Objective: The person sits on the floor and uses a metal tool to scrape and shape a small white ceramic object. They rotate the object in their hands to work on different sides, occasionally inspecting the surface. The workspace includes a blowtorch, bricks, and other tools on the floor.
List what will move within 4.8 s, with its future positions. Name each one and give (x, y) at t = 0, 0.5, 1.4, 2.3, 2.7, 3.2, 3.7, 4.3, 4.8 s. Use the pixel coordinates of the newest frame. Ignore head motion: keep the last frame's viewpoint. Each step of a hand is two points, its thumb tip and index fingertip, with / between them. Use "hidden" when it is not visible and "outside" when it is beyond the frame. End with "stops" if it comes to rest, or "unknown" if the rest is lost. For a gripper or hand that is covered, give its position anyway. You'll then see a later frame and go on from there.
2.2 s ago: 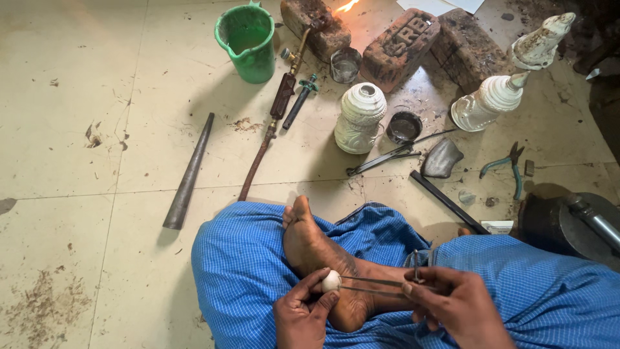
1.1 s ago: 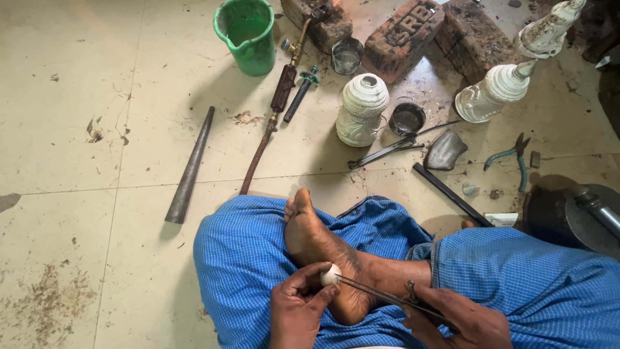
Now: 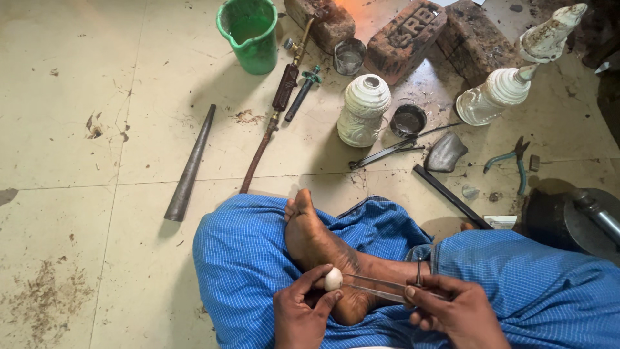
metal divider compass: (404, 293) (411, 296) (387, 305) (405, 300) (411, 299) (395, 303) (382, 304) (399, 293) (421, 294)
left hand: (340, 293)/(333, 265) (334, 287)/(324, 270) (335, 290)/(329, 270) (335, 291)/(322, 281) (330, 281)/(326, 263) (328, 284)/(321, 267) (330, 290)/(323, 271) (332, 291)/(324, 271) (340, 284)/(331, 271)
right hand: (410, 285)/(407, 284) (418, 309)/(422, 280) (401, 322)/(398, 302) (414, 297)/(415, 291) (415, 311)/(422, 283) (400, 320)/(407, 292) (391, 317)/(392, 299) (404, 285)/(403, 283) (431, 297)/(434, 283)

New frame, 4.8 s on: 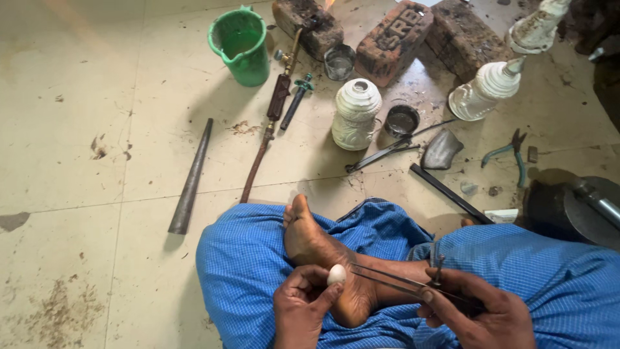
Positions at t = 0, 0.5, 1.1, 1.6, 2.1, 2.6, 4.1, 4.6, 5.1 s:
metal divider compass: (421, 290) (400, 299) (401, 299) (380, 304) (407, 297) (411, 297) (374, 298) (408, 294) (429, 289)
left hand: (341, 283)/(331, 270) (334, 286)/(329, 265) (336, 288)/(331, 268) (339, 292)/(334, 271) (340, 293)/(332, 272) (338, 289)/(328, 262) (340, 291)/(335, 269) (344, 296)/(338, 273) (338, 290)/(330, 273)
right hand: (431, 293)/(434, 279) (410, 316)/(415, 283) (403, 314)/(416, 283) (405, 325)/(390, 302) (412, 290)/(414, 289) (420, 314)/(429, 287) (398, 322)/(382, 296) (414, 287)/(416, 286) (441, 293)/(445, 276)

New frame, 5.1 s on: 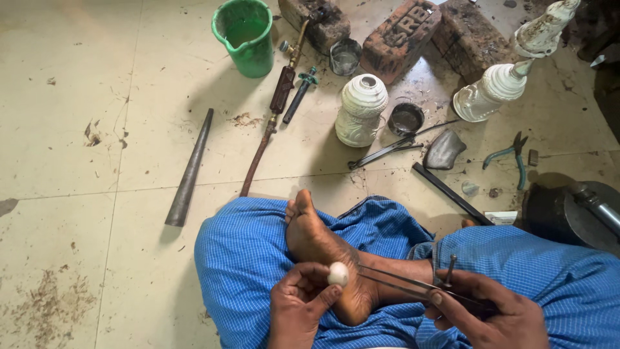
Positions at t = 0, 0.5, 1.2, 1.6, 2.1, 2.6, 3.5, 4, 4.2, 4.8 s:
metal divider compass: (427, 290) (403, 302) (399, 303) (375, 304) (408, 289) (423, 289) (401, 300) (379, 302) (377, 293) (405, 294)
right hand: (440, 294)/(444, 278) (407, 315)/(415, 289) (405, 314)/(412, 291) (399, 327)/(383, 303) (418, 284)/(421, 277) (433, 293)/(435, 278) (401, 309)/(410, 284) (409, 326)/(390, 299) (392, 308)/(387, 288) (414, 288)/(412, 288)

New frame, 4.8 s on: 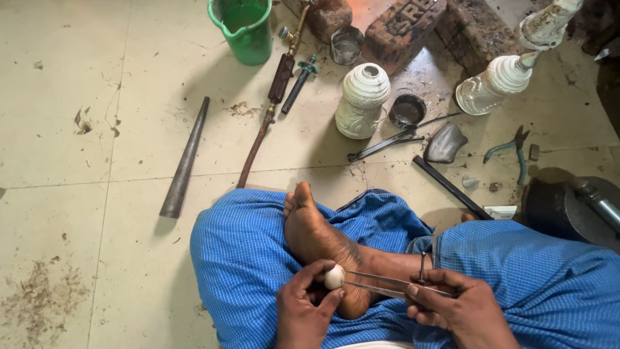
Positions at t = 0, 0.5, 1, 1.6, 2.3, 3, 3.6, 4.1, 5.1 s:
small white dome-shaped piece: (334, 277) (337, 268) (335, 268) (334, 269) (335, 271) (329, 264) (392, 285) (396, 285) (396, 274)
metal divider compass: (407, 289) (420, 293) (400, 297) (382, 299) (405, 288) (414, 293) (413, 196) stops
left hand: (342, 292)/(333, 262) (337, 277)/(328, 265) (330, 274)/(326, 266) (334, 280)/(326, 269) (338, 284)/(329, 274) (318, 273)/(319, 253) (374, 292)/(378, 266) (394, 296)/(391, 269) (394, 287)/(389, 259)
right hand: (415, 283)/(414, 283) (429, 307)/(438, 283) (405, 309)/(416, 285) (401, 324)/(391, 301) (412, 282)/(413, 279) (440, 297)/(444, 272) (417, 314)/(413, 277) (417, 290)/(409, 268) (420, 280)/(413, 267)

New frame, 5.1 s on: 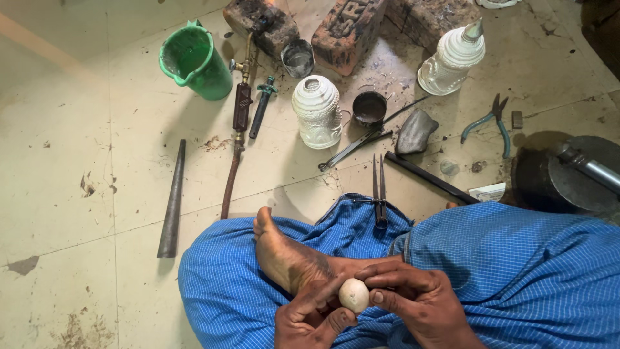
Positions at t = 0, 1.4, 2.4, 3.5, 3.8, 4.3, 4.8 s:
small white dome-shaped piece: (354, 295) (356, 317) (304, 304) (285, 292) (286, 291) (292, 293) (293, 293)
metal divider compass: (380, 195) (380, 195) (373, 196) (369, 313) (367, 315) (361, 312) (345, 315)
left hand: (350, 310)/(346, 279) (346, 338)/(345, 304) (298, 313)/(300, 295) (284, 302)/(284, 286) (285, 302)/(285, 285) (294, 305)/(289, 287) (295, 306)/(290, 288)
right hand: (379, 297)/(371, 284) (385, 315)/(377, 304) (366, 233)/(367, 196) (379, 335)/(375, 299) (376, 331)/(373, 295) (367, 328)/(363, 287) (360, 331)/(340, 297)

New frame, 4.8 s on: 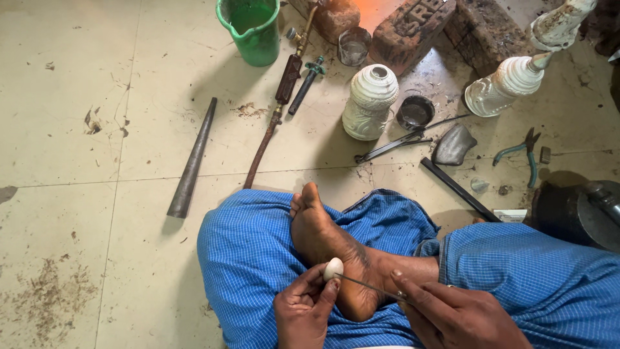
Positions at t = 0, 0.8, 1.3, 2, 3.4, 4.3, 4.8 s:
metal divider compass: (394, 296) (405, 294) (424, 290) (418, 302) (400, 304) (413, 300) (413, 309)
left hand: (335, 282)/(330, 264) (334, 283)/(329, 265) (327, 276)/(323, 256) (341, 278)/(334, 262) (348, 281)/(335, 261) stops
right hand: (408, 313)/(396, 277) (410, 290)/(407, 293) (438, 302)/(432, 284) (425, 321)/(430, 289) (412, 318)/(415, 295) (417, 306)/(425, 283) (422, 308)/(420, 307)

